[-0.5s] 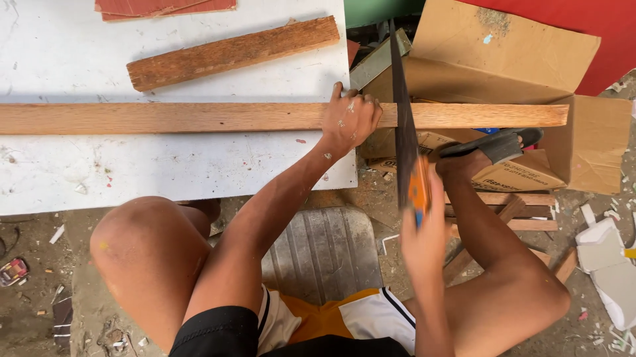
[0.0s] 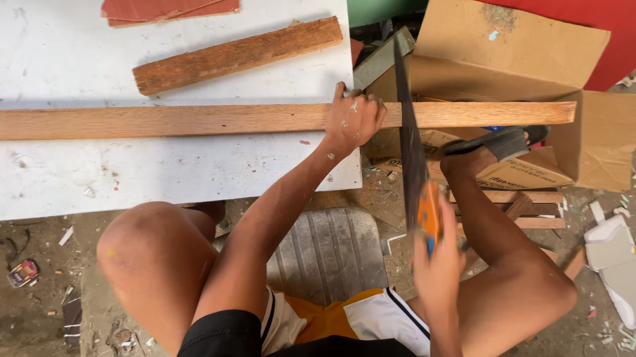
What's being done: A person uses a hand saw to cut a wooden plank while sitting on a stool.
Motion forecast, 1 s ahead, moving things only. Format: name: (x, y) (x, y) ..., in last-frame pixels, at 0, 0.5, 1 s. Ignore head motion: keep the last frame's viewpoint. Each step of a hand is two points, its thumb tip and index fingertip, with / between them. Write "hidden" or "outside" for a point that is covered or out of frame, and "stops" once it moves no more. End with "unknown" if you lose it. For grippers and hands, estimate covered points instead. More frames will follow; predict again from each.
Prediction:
hand saw with orange handle: (414, 164) (409, 82) (422, 207)
right hand: (426, 239)/(441, 199) (421, 139)/(434, 99) (436, 292)/(451, 248)

